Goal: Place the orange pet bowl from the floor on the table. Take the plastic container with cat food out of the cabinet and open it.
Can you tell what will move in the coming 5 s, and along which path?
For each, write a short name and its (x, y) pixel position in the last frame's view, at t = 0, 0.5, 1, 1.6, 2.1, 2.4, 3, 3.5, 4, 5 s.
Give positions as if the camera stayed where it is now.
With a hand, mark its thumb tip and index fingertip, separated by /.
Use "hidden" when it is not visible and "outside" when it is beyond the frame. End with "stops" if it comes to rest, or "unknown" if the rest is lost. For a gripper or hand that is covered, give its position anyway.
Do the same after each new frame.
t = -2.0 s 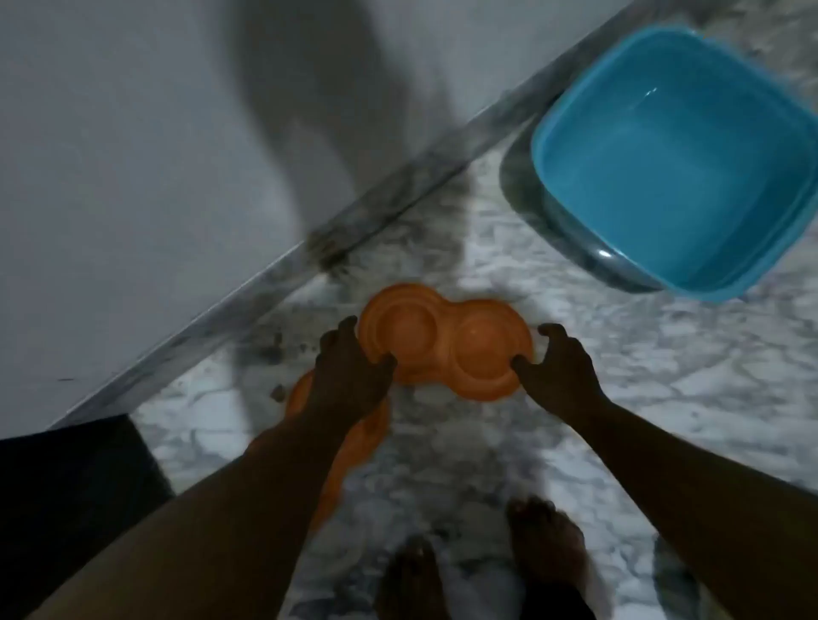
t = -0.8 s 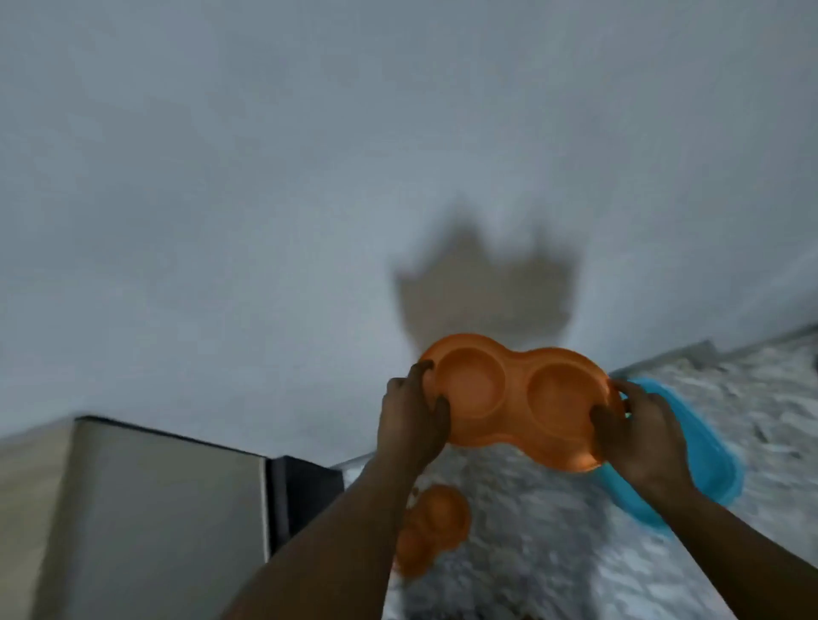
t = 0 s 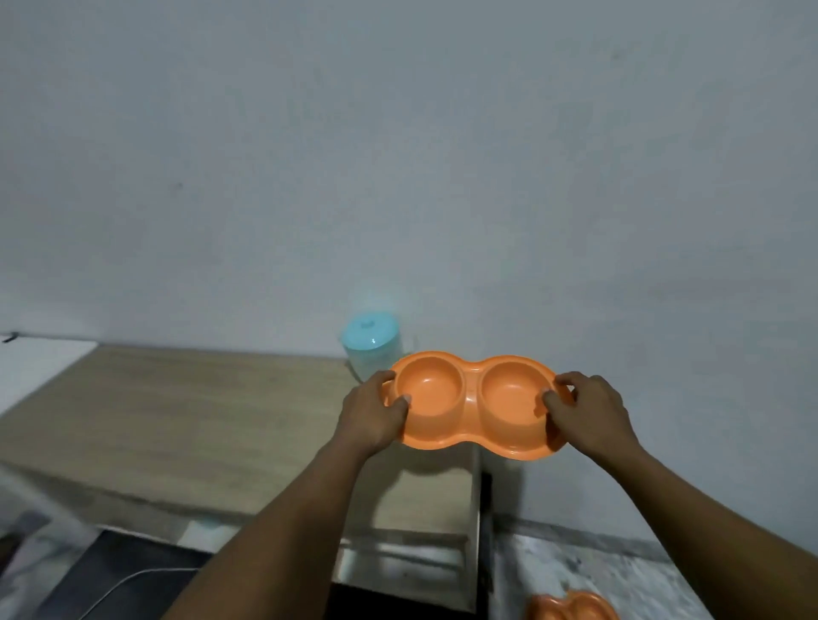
orange double pet bowl: (473, 403) (355, 437) (352, 429) stops
clear plastic food container: hidden hidden hidden hidden hidden hidden (375, 544) (326, 587) (212, 539) (224, 451)
clear container lid with blue seal: hidden hidden hidden hidden hidden hidden hidden (328, 570) (214, 516) (226, 441)
left hand: (406, 396)/(393, 373) (288, 438)/(278, 414) (291, 426)/(295, 410) (290, 437)/(289, 409) (283, 574)/(282, 535) (326, 601)/(319, 574) (350, 525)/(345, 519) (294, 586)/(293, 592) (176, 529)/(157, 551) (193, 449)/(194, 450)
right hand: (544, 392)/(557, 379) (411, 419)/(426, 412) (399, 419)/(416, 415) (380, 431)/(404, 422) (369, 583)/(367, 587) (381, 589)/(393, 582) (400, 538)/(397, 543) (358, 585)/(362, 581) (243, 526)/(259, 520) (242, 439)/(260, 446)

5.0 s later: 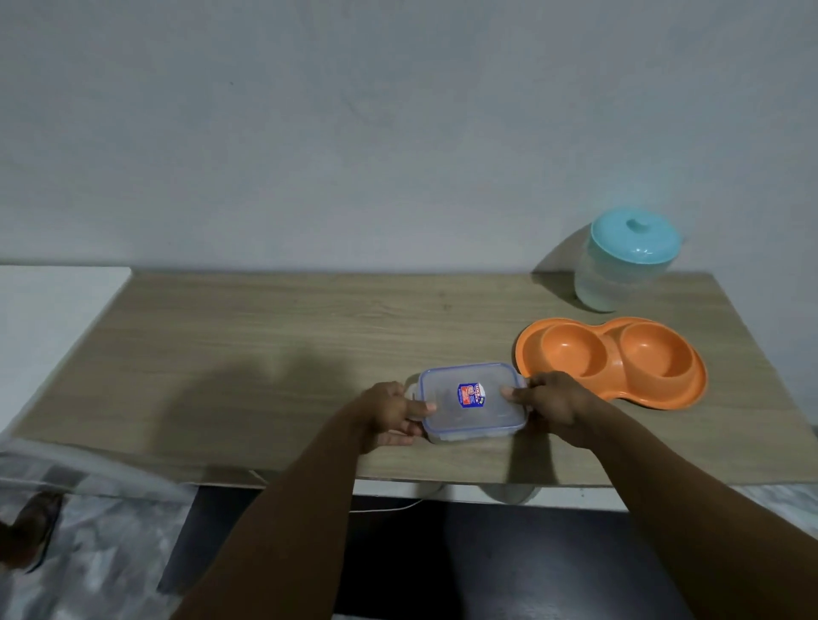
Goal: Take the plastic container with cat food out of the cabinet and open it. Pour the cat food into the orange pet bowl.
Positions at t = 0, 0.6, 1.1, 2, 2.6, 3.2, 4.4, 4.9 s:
clear plastic food container: (472, 408) (464, 401) (455, 411) (472, 410) (472, 410) (471, 409) (627, 324) (656, 306)
clear container lid with blue seal: (472, 395) (464, 392) (455, 400) (432, 334) (384, 397) (389, 406) hidden (388, 403)
left hand: (436, 410)/(427, 410) (464, 384)/(457, 374) (451, 400)/(445, 393) (384, 331)/(388, 328) (342, 396)/(331, 416) (366, 381)/(355, 372) (562, 285)/(575, 287) (568, 401)/(535, 360)
right hand: (500, 392)/(512, 396) (497, 369)/(504, 348) (485, 384)/(489, 411) (490, 327)/(478, 321) (415, 395)/(427, 367) (456, 359)/(464, 344) (684, 302)/(669, 316) (685, 293)/(710, 288)

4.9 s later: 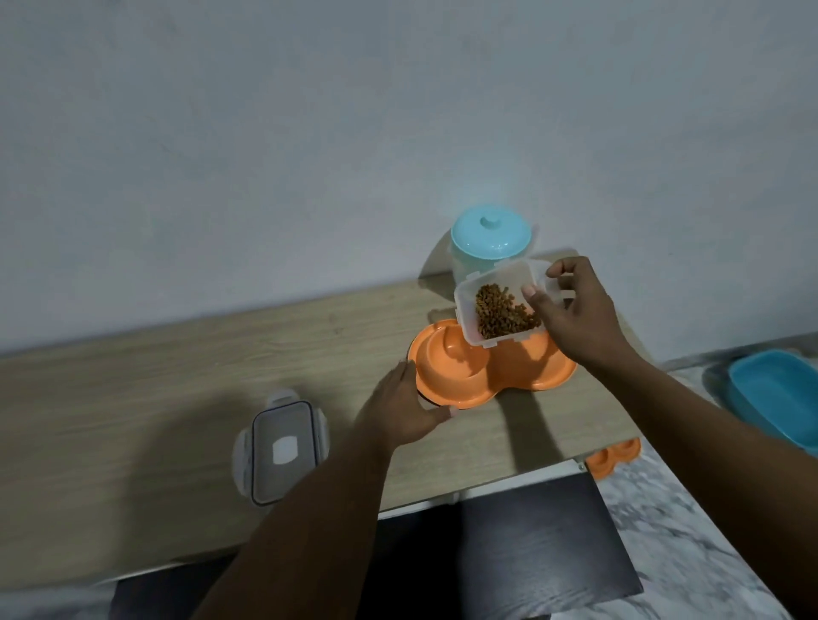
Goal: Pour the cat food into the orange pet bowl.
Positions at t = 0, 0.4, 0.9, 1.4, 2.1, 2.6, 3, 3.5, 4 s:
clear plastic food container: (507, 302) (487, 310) (487, 311) (480, 314) (484, 313) (499, 310) (452, 329) (352, 375) (366, 404)
left hand: (455, 405)/(426, 369) (441, 408)/(417, 367) (441, 403)/(417, 369) (441, 402)/(415, 364) (441, 403)/(417, 366) (445, 401)/(420, 367) (383, 344)/(394, 364) (340, 394)/(345, 388) (350, 419)/(349, 411)
right hand: (524, 287)/(546, 277) (488, 300)/(515, 281) (486, 306)/(512, 282) (481, 309)/(507, 284) (481, 312)/(509, 284) (522, 294)/(547, 283) (489, 333)/(498, 309) (361, 401)/(386, 378) (365, 439)/(399, 413)

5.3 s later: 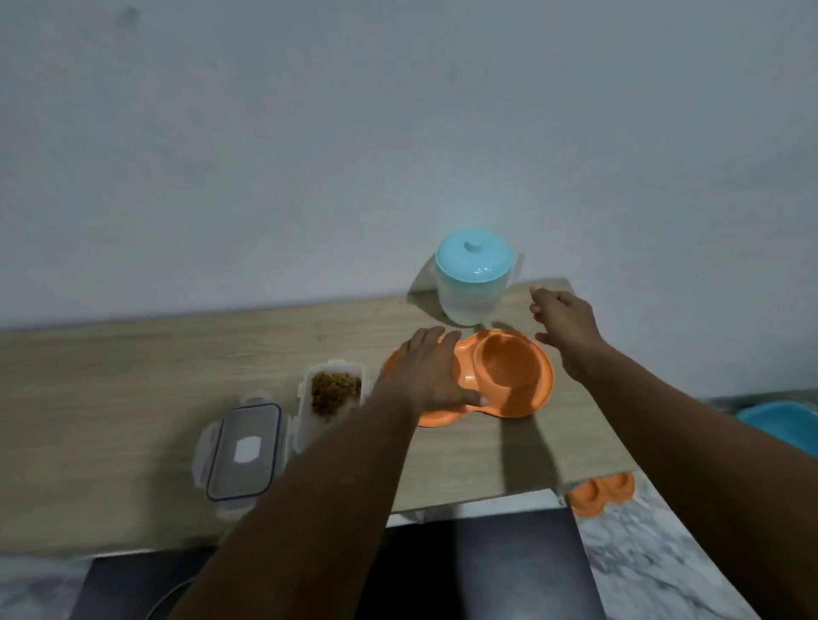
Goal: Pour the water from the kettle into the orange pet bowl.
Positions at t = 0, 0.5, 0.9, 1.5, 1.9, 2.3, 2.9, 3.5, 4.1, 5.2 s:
orange double pet bowl: (469, 376) (469, 376) (469, 376) (469, 376) (469, 376) (469, 376) (469, 376) (469, 376) (469, 376) (464, 397)
water pitcher with blue lid: (473, 276) (474, 273) (471, 273) (544, 288) (561, 321) (564, 331) (587, 312) (567, 326) (550, 304) (526, 291)
left hand: (486, 402)/(457, 330) (481, 399)/(466, 344) (479, 399)/(466, 347) (473, 418)/(462, 359) (473, 424)/(461, 368) (473, 424)/(462, 367) (473, 426)/(461, 369) (473, 425)/(461, 368) (474, 424)/(461, 367) (436, 396)/(393, 372)
right hand: (535, 284)/(532, 309) (505, 234)/(493, 263) (498, 228)/(489, 248) (567, 250)/(562, 255) (584, 285)/(583, 287) (583, 295)/(583, 295) (606, 272)/(605, 270) (585, 289)/(585, 288) (578, 269)/(571, 274) (552, 386)/(549, 384)

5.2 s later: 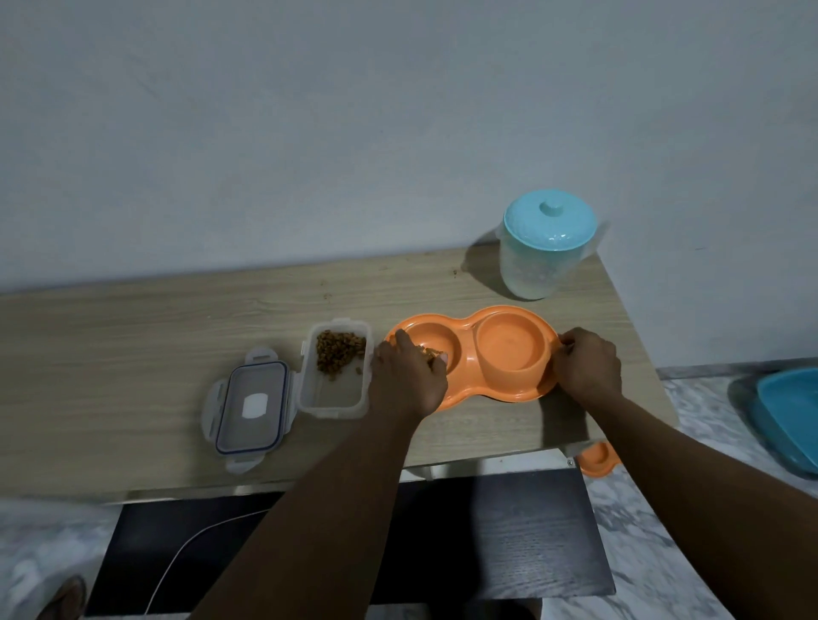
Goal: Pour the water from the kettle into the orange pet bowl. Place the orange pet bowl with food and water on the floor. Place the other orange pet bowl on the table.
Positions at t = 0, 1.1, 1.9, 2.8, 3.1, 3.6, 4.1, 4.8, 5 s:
orange double pet bowl: (472, 357) (625, 384) outside (745, 448) (714, 457) stops
orange double pet bowl: (603, 458) (603, 458) (603, 458) (603, 458) (603, 458) (603, 458) (603, 458) (610, 446) (626, 438)
left hand: (443, 355)/(398, 331) (546, 363)/(538, 333) outside (712, 427)/(706, 416) (682, 438)/(679, 428) (680, 443)/(669, 427) (595, 446)/(571, 438) (582, 449)/(575, 443) (594, 440)/(587, 432)
right hand: (566, 346)/(562, 344) (765, 414)/(761, 415) outside (806, 478)/(806, 478) (764, 484)/(764, 484) (758, 486)/(762, 483) (658, 450)/(658, 446) (649, 453)/(652, 451) (668, 450)/(670, 446)

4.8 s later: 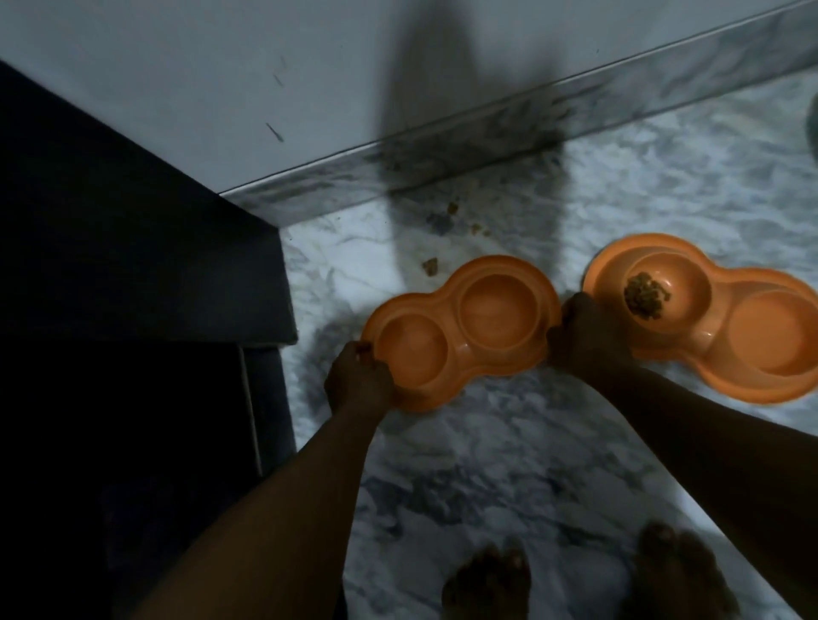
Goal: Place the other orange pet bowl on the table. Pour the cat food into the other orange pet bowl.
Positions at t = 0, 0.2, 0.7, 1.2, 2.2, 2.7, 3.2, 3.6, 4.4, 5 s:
left hand: (376, 360)/(369, 341) (358, 350)/(354, 326) unknown
right hand: (554, 333)/(564, 324) (586, 339)/(595, 321) unknown

